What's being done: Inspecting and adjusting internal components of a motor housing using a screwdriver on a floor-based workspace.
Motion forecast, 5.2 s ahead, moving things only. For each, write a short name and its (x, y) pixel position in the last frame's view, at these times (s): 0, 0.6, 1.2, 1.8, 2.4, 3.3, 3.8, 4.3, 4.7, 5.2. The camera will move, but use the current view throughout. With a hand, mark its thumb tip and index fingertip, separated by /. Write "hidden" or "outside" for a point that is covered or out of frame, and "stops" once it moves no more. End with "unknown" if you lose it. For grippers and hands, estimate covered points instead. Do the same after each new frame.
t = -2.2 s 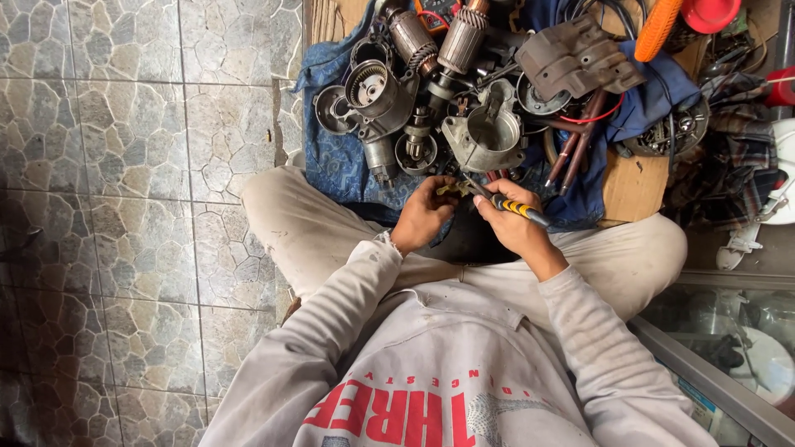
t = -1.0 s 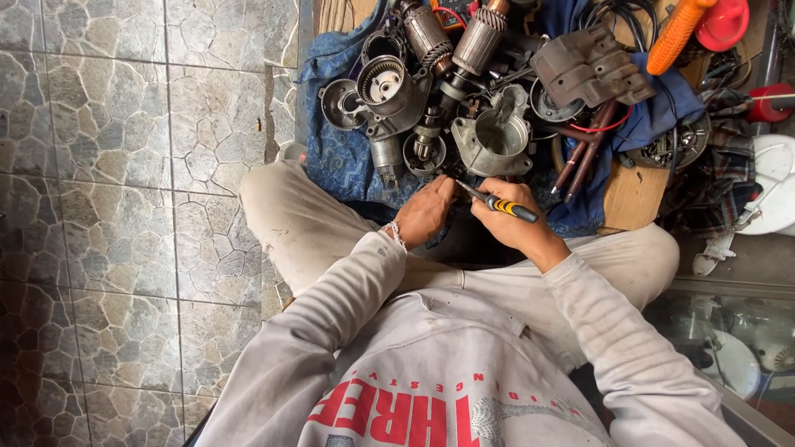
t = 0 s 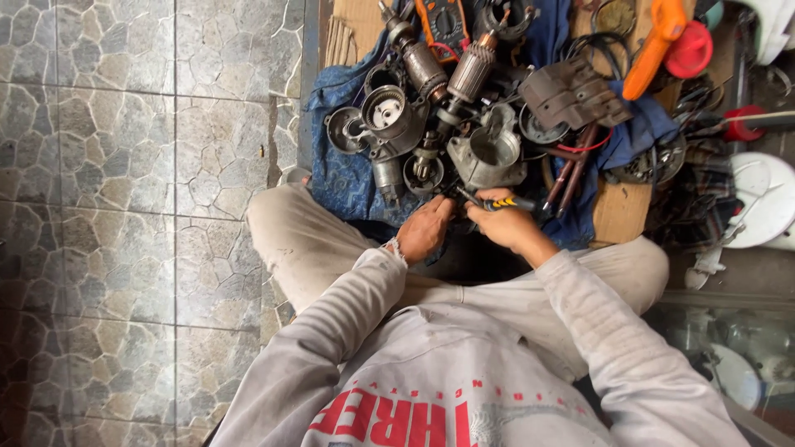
yellow and black long-nose pliers: (493, 204) (503, 226) (502, 231) (503, 226) (497, 221) (500, 220) (496, 209) (492, 204) (490, 205) (495, 212)
small brass-colored motor part: (455, 201) (463, 203) (467, 202) (463, 205) (460, 205) (466, 223) stops
left hand: (453, 217)/(447, 214) (457, 212)/(453, 209) (464, 218)/(466, 202) (463, 216)/(451, 213) (452, 218)/(446, 215) (454, 225)/(451, 220) (457, 224)/(452, 217) (455, 225)/(454, 214) (453, 225)/(450, 217) (454, 227)/(447, 221)
right hand: (467, 208)/(470, 219) (479, 218)/(478, 218) (478, 220)/(478, 215) (481, 220)/(480, 219) (478, 215)/(480, 214) (479, 225)/(481, 231) (476, 216)/(481, 224) (476, 214)/(483, 224) (472, 214)/(480, 225) (470, 219)/(478, 226)

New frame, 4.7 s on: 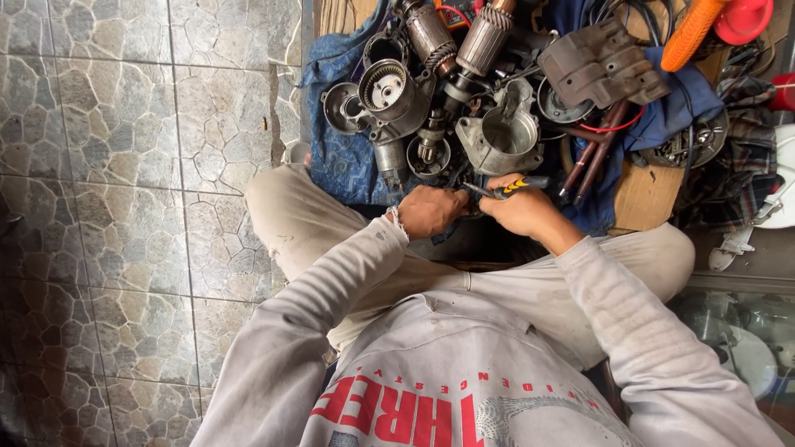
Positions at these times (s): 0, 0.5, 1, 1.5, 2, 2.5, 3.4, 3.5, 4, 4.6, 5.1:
yellow and black long-nose pliers: (502, 191) (507, 198) (547, 231) (551, 233) (542, 235) (556, 229) (560, 218) (559, 212) (560, 206) (554, 221) (549, 231)
small brass-colored motor part: (471, 205) (470, 207) (488, 207) (482, 196) (489, 200) (480, 195) (489, 207) (488, 208) (492, 200) (487, 196) (487, 193)
left hand: (462, 211)/(458, 202) (462, 214)/(455, 207) (474, 201)/(478, 222) (472, 186)/(487, 207) (485, 201)/(499, 198) (471, 198)/(474, 204) (480, 200)/(468, 225) (483, 203)/(467, 228) (481, 199)/(475, 227) (477, 192)/(481, 208) (471, 185)/(489, 195)
right hand: (482, 202)/(491, 213) (479, 206)/(488, 213) (501, 220)/(512, 194) (515, 214)/(520, 202) (510, 215)/(507, 208) (514, 214)/(517, 207) (521, 217)/(522, 219) (523, 217)/(525, 221) (519, 209)/(516, 202) (512, 215)/(512, 211) (513, 212)/(515, 213)

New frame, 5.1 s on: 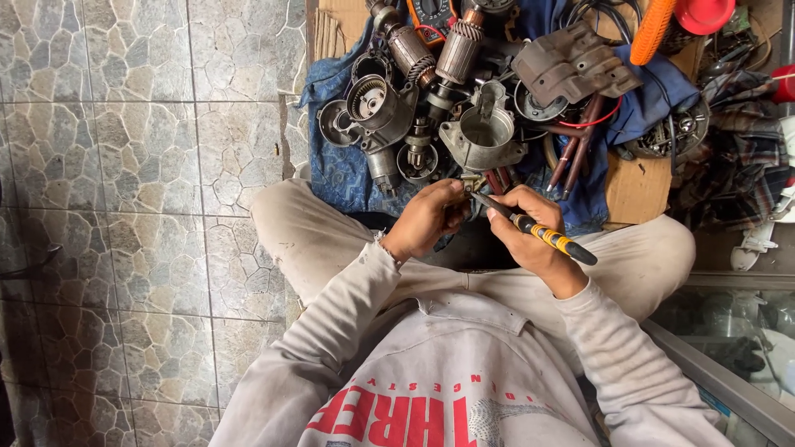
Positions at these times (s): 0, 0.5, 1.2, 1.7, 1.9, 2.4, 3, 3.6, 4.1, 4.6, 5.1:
yellow and black long-nose pliers: (527, 223) (523, 223) (541, 200) (540, 214) (537, 216) (534, 221) (533, 209) (534, 209) (522, 204) (523, 200) (601, 138)
small brass-colored motor part: (470, 191) (462, 195) (473, 198) (474, 192) (470, 192) (472, 192) (469, 185) (460, 177) (459, 188) (462, 190) (435, 167)
left hand: (453, 184)/(472, 193) (462, 210)/(460, 182) (469, 214)/(470, 190) (472, 206)/(474, 181) (466, 205)/(468, 180) (469, 204)/(470, 180) (467, 194)/(468, 177) (448, 182)/(454, 179) (444, 191)/(451, 187) (448, 195)/(459, 189) (424, 176)/(433, 168)
right hand: (492, 207)/(494, 207) (491, 205)/(491, 207) (498, 208)/(500, 207) (501, 207)/(501, 204) (497, 210)/(499, 209) (495, 208)/(498, 211) (500, 201)/(495, 195) (494, 200)/(495, 194) (496, 221)/(505, 199) (499, 210)/(521, 196) (583, 145)/(602, 121)

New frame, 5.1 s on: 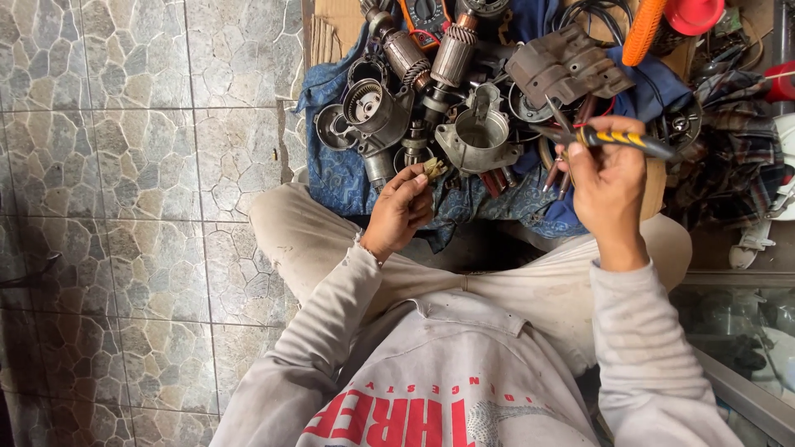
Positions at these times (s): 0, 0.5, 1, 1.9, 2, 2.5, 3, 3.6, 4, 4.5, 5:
yellow and black long-nose pliers: (594, 138) (533, 110) (522, 135) stops
small brass-colored motor part: (432, 169) (445, 184) (453, 182) (456, 187) (457, 187) (456, 186) (456, 184) (458, 187) (457, 188) (452, 182) (445, 167)
slim silver screwdriver: hidden hidden hidden hidden hidden (539, 183) (514, 210) (512, 211) (512, 209) (509, 189) (494, 204)
left hand: (421, 178)/(430, 170) (432, 190)/(437, 186) (438, 189)/(446, 183) (441, 192)/(449, 186) (441, 193)/(449, 187) (439, 191)/(452, 183) (439, 188)/(451, 180) (441, 191)/(453, 185) (441, 192)/(452, 188) (437, 185)/(449, 177) (435, 176)/(448, 171)
right hand: (577, 146)/(595, 122) (524, 121)/(536, 103) (526, 168)/(545, 173) (510, 198)/(513, 188) (511, 202)/(514, 190) (552, 191)/(557, 177) (525, 217)/(525, 209) (526, 217)/(522, 214) (518, 219)/(513, 212) (528, 191)/(520, 187) (502, 211)/(500, 205)

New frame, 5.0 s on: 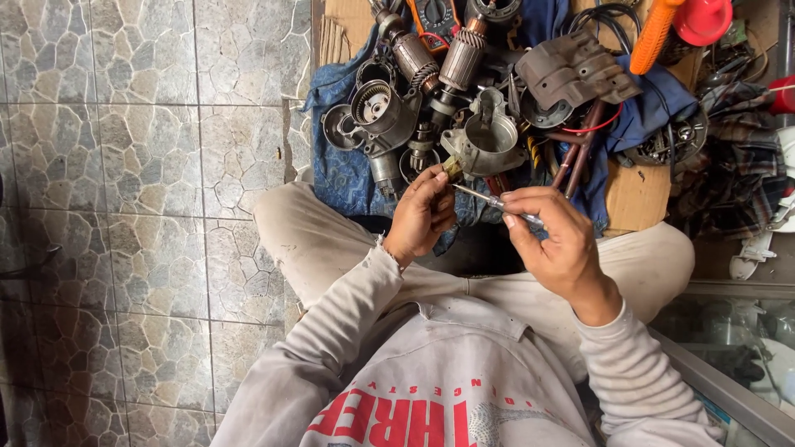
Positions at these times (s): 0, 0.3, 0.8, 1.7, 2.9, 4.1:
small brass-colored motor part: (450, 168) (448, 166) (445, 165) (458, 182) (466, 190) (460, 188)
slim silver screwdriver: (499, 205) (490, 208) (463, 209) (481, 186) (491, 176) (515, 183)
left hand: (440, 176)/(452, 171) (439, 175)/(449, 170) (441, 174)/(446, 168) (453, 190)/(460, 184) (461, 200)/(467, 201) (467, 200)/(467, 192)
right hand: (507, 213)/(506, 207) (496, 220)/(493, 215) (461, 233)/(454, 227) (493, 192)/(489, 184) (502, 165)/(498, 165) (527, 179)/(524, 167)

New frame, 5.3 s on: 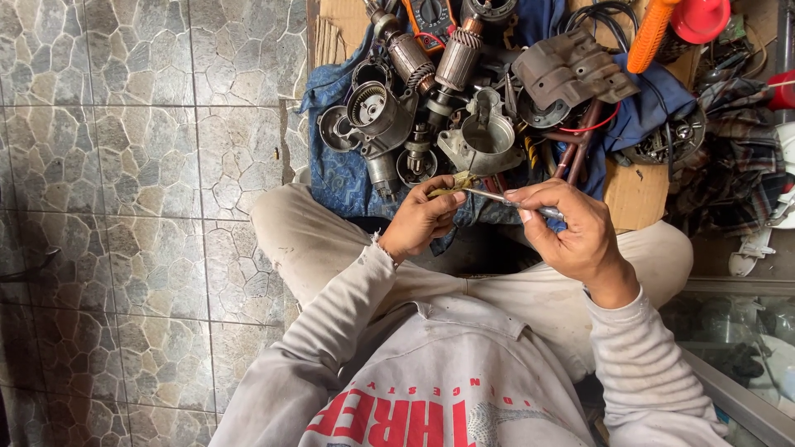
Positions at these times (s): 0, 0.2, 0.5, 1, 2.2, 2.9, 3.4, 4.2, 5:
small brass-colored motor part: (455, 185) (455, 185) (455, 184) (447, 184) (469, 198) (471, 197) (468, 190) stops
slim silver screwdriver: (511, 201) (508, 205) (487, 206) (493, 206) (486, 214) (483, 211) (480, 208) (478, 209) hidden
left hand: (461, 193)/(457, 189) (461, 193)/(456, 191) (460, 192)/(459, 187) (458, 192)/(447, 178) (478, 209)/(467, 200) (473, 202)/(463, 207) (470, 196)/(460, 204) (465, 197)/(460, 205) (472, 203)/(465, 206)
right hand: (522, 203)/(524, 205) (517, 208)/(518, 210) (496, 216)/(488, 218) (494, 211)/(495, 198) (488, 229)/(475, 201) (492, 221)/(481, 203) (486, 218)/(474, 200) (491, 224)/(478, 208) (496, 218)/(480, 202)

